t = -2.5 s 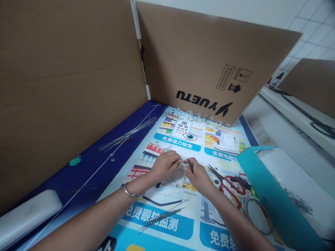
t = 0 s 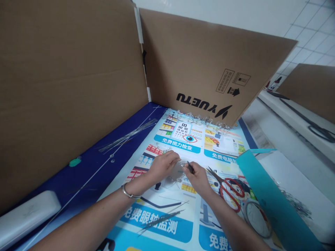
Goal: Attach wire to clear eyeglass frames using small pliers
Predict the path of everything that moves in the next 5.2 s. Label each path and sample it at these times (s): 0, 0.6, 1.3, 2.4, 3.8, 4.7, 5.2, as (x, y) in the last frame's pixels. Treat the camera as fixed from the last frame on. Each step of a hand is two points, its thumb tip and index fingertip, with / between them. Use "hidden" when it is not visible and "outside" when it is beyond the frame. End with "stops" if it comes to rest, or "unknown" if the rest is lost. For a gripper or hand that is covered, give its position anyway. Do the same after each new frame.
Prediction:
small yellow-handled pliers: (191, 169) (195, 167) (193, 167) (200, 164) (194, 169) (204, 163) (199, 166)
left hand: (177, 160)/(179, 161) (178, 159)/(179, 161) (180, 163)/(181, 165) (180, 158)/(182, 158) (179, 158)/(173, 169) (175, 153)/(179, 155) (175, 154)/(178, 159)
right hand: (185, 169)/(184, 168) (189, 165)/(186, 166) (186, 166)/(187, 170) (190, 164)/(190, 164) (186, 170)/(186, 172) (194, 161)/(194, 163) (189, 165)/(190, 169)

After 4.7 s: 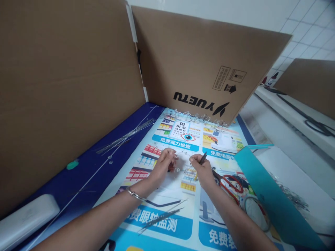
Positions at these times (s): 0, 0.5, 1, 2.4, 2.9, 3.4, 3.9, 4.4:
small yellow-handled pliers: (202, 160) (196, 164) (193, 165) (190, 167) (194, 163) (193, 164) (191, 166) (199, 158)
clear frame piece with thin wire: (182, 160) (179, 162) (178, 163) (181, 168) (182, 163) (182, 164) (181, 165) (180, 160)
left hand: (172, 152)/(176, 154) (172, 153)/(176, 157) (174, 158)/(172, 164) (181, 165)/(180, 167) (179, 160)/(178, 164) (180, 161)/(179, 167) (180, 160)/(179, 165) (174, 155)/(175, 160)
right hand: (191, 159)/(192, 161) (187, 163)/(188, 167) (185, 166)/(186, 169) (183, 170)/(185, 171) (186, 164)/(187, 165) (186, 165)/(186, 167) (184, 167)/(185, 169) (193, 160)/(190, 164)

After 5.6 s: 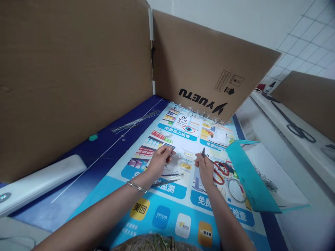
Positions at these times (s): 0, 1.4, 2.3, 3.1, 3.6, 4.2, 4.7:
small yellow-handled pliers: hidden (182, 172) (186, 151) (185, 143) stops
clear frame piece with thin wire: (177, 156) (182, 163) (187, 142) (184, 137) stops
left hand: (172, 148)/(173, 151) (178, 160)/(179, 160) (184, 140)/(184, 141) (182, 134)/(181, 134) (182, 135)/(182, 135) stops

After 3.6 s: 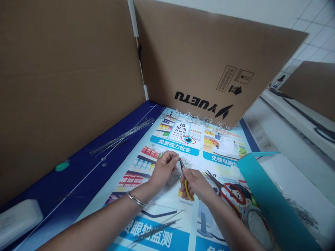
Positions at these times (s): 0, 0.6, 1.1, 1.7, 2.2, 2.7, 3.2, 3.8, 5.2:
small yellow-handled pliers: (183, 169) (185, 169) (185, 170) (183, 172) (183, 173) (187, 171) (197, 168) (194, 169) (198, 171)
clear frame piece with thin wire: (181, 161) (182, 162) (182, 163) (181, 166) (180, 167) (181, 167) (184, 169) (185, 170) (182, 169)
left hand: (179, 158)/(179, 157) (179, 158)/(179, 157) (180, 159)/(182, 156) (181, 161)/(181, 164) (180, 162)/(181, 164) (180, 159)/(179, 163) (183, 163)/(182, 166) (185, 167)/(183, 169) (181, 163)/(180, 165)
right hand: (185, 168)/(182, 180) (187, 168)/(182, 180) (187, 171)/(186, 182) (184, 173)/(183, 185) (184, 172)/(183, 185) (186, 174)/(188, 184) (190, 169)/(190, 169) (188, 171)/(187, 170) (194, 173)/(199, 173)

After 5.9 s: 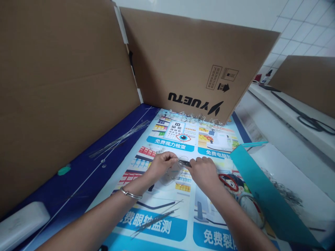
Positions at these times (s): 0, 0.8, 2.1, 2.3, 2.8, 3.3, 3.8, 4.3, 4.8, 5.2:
small yellow-handled pliers: (187, 164) (189, 167) (189, 170) (188, 170) (187, 170) (186, 170) (186, 172) (185, 171) (186, 170) (188, 169)
clear frame piece with thin wire: (177, 165) (178, 166) (175, 170) (175, 171) (175, 171) (175, 171) (175, 172) (175, 171) (176, 170) (177, 169)
left hand: (177, 159)/(177, 161) (177, 160)/(177, 162) (176, 164)/(175, 165) stops
right hand: (187, 168)/(194, 166) (186, 170)/(192, 170) (184, 174)/(192, 176) (183, 176)/(190, 177) (182, 175)/(187, 175) (181, 174)/(187, 175) (182, 176)/(187, 177) (183, 173)/(187, 171) (181, 173)/(187, 174) (183, 172)/(189, 174)

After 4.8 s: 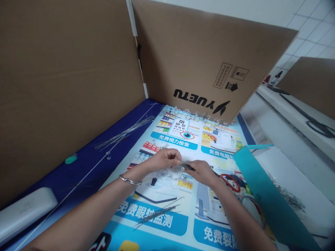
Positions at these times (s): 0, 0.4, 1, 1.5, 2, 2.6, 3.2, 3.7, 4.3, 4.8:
small yellow-handled pliers: (190, 167) (192, 167) (192, 167) (198, 156) (194, 157) (191, 164) (190, 164) (189, 165) stops
left hand: (180, 163)/(180, 163) (181, 162)/(182, 163) (180, 160)/(181, 162) (180, 157)/(180, 159) (180, 155)/(179, 158) (179, 156)/(179, 159) (179, 157)/(179, 160) (179, 158)/(179, 161) stops
right hand: (185, 170)/(190, 172) (187, 169)/(192, 172) (187, 169)/(192, 173) (193, 157)/(190, 155) (194, 159)/(189, 162) (192, 166)/(191, 169) (190, 167)/(189, 168) (189, 168)/(189, 169) (188, 171)/(187, 168) (187, 171)/(188, 168)

